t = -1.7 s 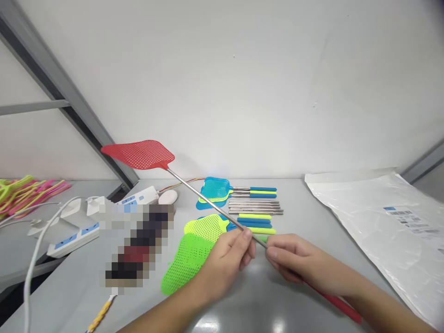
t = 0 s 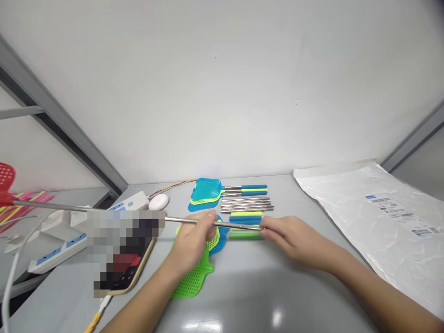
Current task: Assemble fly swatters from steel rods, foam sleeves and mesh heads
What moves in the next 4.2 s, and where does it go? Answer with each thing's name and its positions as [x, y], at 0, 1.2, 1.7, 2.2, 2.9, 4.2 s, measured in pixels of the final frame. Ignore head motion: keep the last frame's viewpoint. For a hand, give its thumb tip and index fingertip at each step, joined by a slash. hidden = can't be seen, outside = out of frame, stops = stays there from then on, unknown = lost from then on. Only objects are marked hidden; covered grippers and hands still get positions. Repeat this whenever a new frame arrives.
red fly swatter: [149, 217] [145, 220] [152, 216] [148, 212] [147, 220] [162, 230]
left hand: [213, 210]/[204, 235] [220, 212]/[209, 237] [202, 202]/[202, 227] [200, 198]/[197, 224] [208, 206]/[204, 231] [223, 215]/[216, 243]
right hand: [262, 232]/[266, 243] [272, 226]/[274, 234] [290, 213]/[308, 219] [294, 212]/[305, 218] [278, 209]/[292, 225] [276, 212]/[292, 227]

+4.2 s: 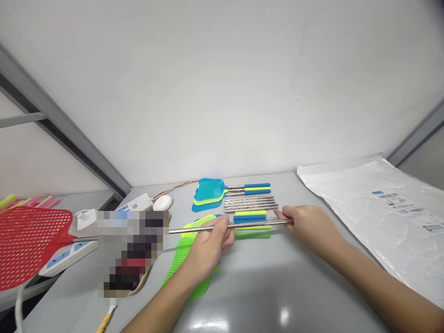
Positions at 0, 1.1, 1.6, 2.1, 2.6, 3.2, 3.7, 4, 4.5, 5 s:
red fly swatter: [166, 232] [188, 213] [198, 207] [217, 215] [237, 227] [243, 202] [233, 224] [235, 222] [237, 220] [238, 189]
left hand: [227, 215]/[221, 243] [176, 196]/[179, 222] [139, 197]/[161, 204] [183, 201]/[207, 196] [227, 210]/[252, 208] [188, 178]/[194, 177] [180, 198]/[199, 183] [185, 201]/[199, 185] [181, 194]/[200, 192] [191, 202]/[198, 202]
right hand: [280, 211]/[297, 225] [285, 206]/[306, 215] [290, 203]/[309, 211] [277, 214]/[291, 227] [257, 242]/[260, 244] [269, 225]/[269, 222] [275, 226]/[273, 231] [276, 226]/[274, 229] [274, 225]/[274, 226] [261, 192]/[260, 194]

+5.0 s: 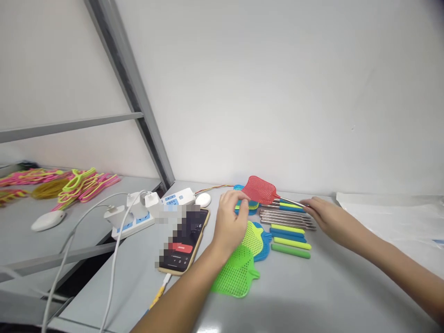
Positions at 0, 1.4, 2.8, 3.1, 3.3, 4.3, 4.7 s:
red fly swatter: [283, 199] [271, 200] stops
steel rod: hidden hidden [395, 235] [353, 262] [356, 267] stops
green mesh swatter head: [234, 273] [234, 273] [237, 273] [238, 265] [240, 264] [239, 240] [237, 235]
left hand: [246, 201]/[252, 203] [273, 236]/[272, 225] [276, 288]/[271, 269] [270, 282]/[270, 282] [272, 274]/[269, 273] [288, 267]/[278, 229] [269, 258]/[274, 234]
right hand: [306, 207]/[301, 209] [313, 226]/[308, 227] [412, 213]/[402, 227] [302, 258]/[306, 259] [298, 259]/[302, 258] [296, 256]/[304, 258] [297, 258]/[306, 262]

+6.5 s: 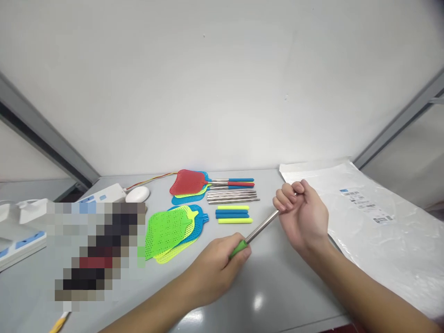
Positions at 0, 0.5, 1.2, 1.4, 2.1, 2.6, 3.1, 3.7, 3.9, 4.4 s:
steel rod: [264, 225] [259, 223] [244, 226] [252, 223] [271, 218] [264, 224] [262, 222] [271, 219] [274, 216] [262, 219]
green foam sleeve: [234, 252] [234, 248] [228, 245] [231, 241] [254, 235] [251, 236] [250, 235] [252, 235] [253, 234] [248, 239]
left hand: [249, 247]/[243, 262] [247, 243]/[246, 258] [243, 240]/[248, 248] [243, 240]/[247, 238] [243, 241]/[246, 238] [243, 241]/[246, 237] [243, 242]/[247, 240] [246, 256]/[247, 248] [250, 258]/[246, 253] [242, 274]/[230, 272]
right hand: [302, 179]/[301, 195] [291, 180]/[294, 196] [248, 207]/[243, 215] [255, 208]/[249, 219] [275, 202]/[271, 218] [264, 211]/[263, 225] [262, 209]/[258, 222] [280, 202]/[273, 219] [286, 194]/[278, 211] [264, 201]/[259, 217]

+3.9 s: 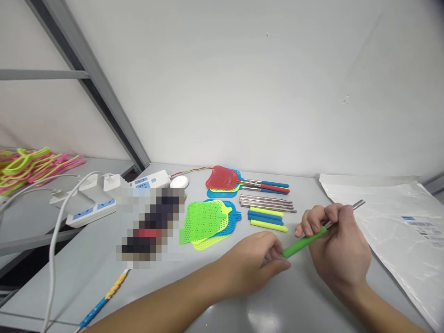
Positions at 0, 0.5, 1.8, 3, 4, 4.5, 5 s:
steel rod: [325, 228] [309, 228] [294, 220] [311, 231] [289, 241] [289, 248] [289, 255]
green foam sleeve: [303, 242] [296, 247] [278, 229] [321, 257] hidden hidden hidden
green mesh swatter head: [204, 221] [204, 221] [204, 221] [206, 222] [213, 226] [207, 233] [218, 250]
left hand: [291, 266]/[283, 259] [280, 280]/[269, 275] [275, 231]/[263, 255] [221, 188]/[218, 197] [223, 196]/[224, 202] [234, 198]/[222, 217] [254, 217]/[242, 231]
right hand: [345, 206]/[333, 223] [313, 209]/[305, 225] [304, 206]/[292, 218] [299, 204]/[304, 227] [267, 240]/[276, 250] [265, 246]/[272, 254] [265, 256]/[262, 259]

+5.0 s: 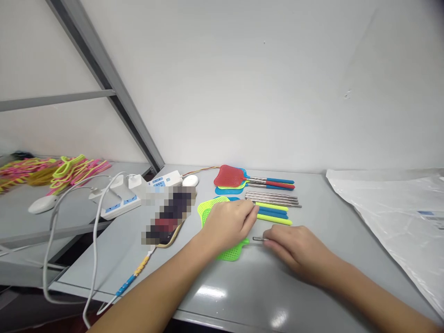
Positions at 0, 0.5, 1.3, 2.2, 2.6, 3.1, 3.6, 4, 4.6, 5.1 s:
steel rod: [290, 243] [289, 246] [292, 249] [294, 213] [294, 217] [294, 212] [289, 218] [279, 237] [264, 227] [264, 233]
green foam sleeve: hidden [322, 246] [325, 258] hidden hidden hidden hidden hidden [273, 237] [281, 253]
green mesh swatter head: [225, 240] [228, 245] [226, 234] [236, 199] [237, 201] [238, 200] [241, 183] [229, 189] [216, 180] [214, 171]
left hand: [256, 209]/[246, 222] [258, 211]/[247, 224] [256, 207]/[255, 208] [240, 187]/[243, 188] [245, 192]/[247, 193] [243, 192]/[246, 189] [222, 171]/[237, 171] [262, 207]/[276, 214] [243, 191]/[258, 204] [243, 191]/[260, 204]
right hand: [267, 243]/[265, 247] [267, 249]/[268, 251] [266, 242]/[270, 250] [290, 214]/[293, 222] [291, 216]/[295, 224] [291, 212]/[289, 213] [286, 215]/[282, 220] [269, 230]/[266, 237] [263, 234]/[278, 252] [264, 242]/[281, 260]

